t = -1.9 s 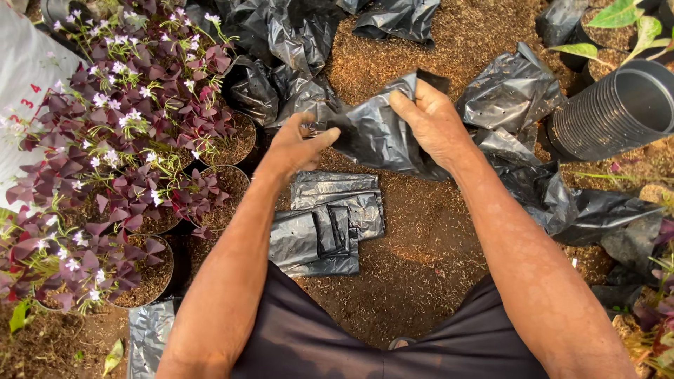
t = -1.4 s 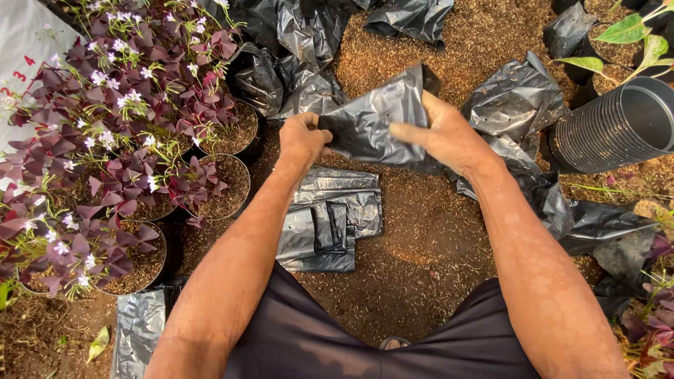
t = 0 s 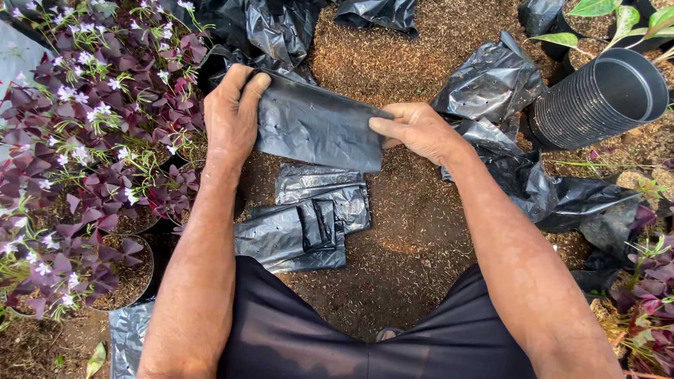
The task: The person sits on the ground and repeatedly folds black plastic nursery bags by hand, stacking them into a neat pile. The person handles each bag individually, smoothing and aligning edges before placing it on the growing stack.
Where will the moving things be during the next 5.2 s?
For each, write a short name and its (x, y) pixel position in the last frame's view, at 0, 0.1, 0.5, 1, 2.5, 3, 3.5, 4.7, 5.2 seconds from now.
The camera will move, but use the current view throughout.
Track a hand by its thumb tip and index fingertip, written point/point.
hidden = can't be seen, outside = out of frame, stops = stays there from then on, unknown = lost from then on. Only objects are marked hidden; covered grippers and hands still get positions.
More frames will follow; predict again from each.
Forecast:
black plastic nursery bag: (316, 124) (319, 125) (324, 132) (271, 146) (279, 208) (277, 220) (285, 232) stops
black plastic nursery bag: (487, 82) (487, 82) (487, 82) (487, 82) (487, 82) (487, 82) (487, 82) (363, 110) (356, 91)
left hand: (265, 78)/(257, 78) (263, 79)/(253, 81) (280, 90)/(272, 85) (189, 74)/(189, 98) unknown
right hand: (373, 124)/(368, 126) (378, 120)/(374, 125) (384, 100)/(386, 72) (326, 130)/(321, 136) (304, 211)/(293, 209) (301, 248)/(288, 227) (446, 113)/(454, 88) (455, 75)/(435, 93) (425, 71)/(407, 80)

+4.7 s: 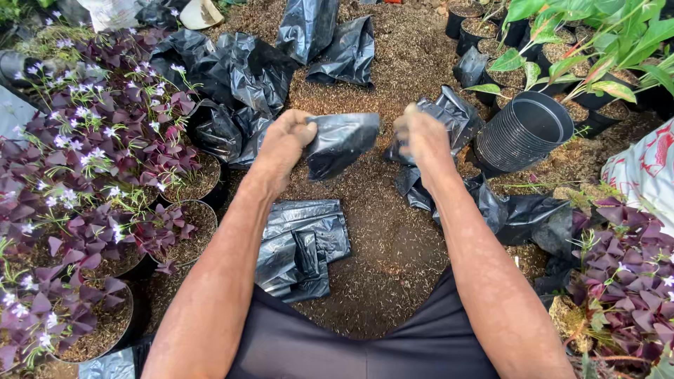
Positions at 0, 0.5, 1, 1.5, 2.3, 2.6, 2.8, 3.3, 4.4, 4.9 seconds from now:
black plastic nursery bag: (339, 142) (335, 126) (349, 128) (339, 130) (345, 144) (342, 142) (342, 139) (313, 157) (321, 126) (313, 131)
left hand: (315, 127)/(316, 126) (281, 114)/(285, 104) (293, 112)/(298, 115) (310, 145)/(300, 146) (292, 133)/(293, 127) (296, 141)/(295, 125) (294, 134)/(293, 124) (288, 119)/(286, 120) (271, 105)/(270, 110) (267, 98)/(266, 105)
right hand: (409, 106)/(396, 121) (387, 103)/(374, 114) (375, 111)/(388, 99) (354, 117)/(371, 99) (383, 121)/(390, 114) (392, 119)/(397, 112) (391, 117)/(398, 109) (339, 151)/(338, 138) (359, 129)/(369, 107) (367, 124)/(371, 125)

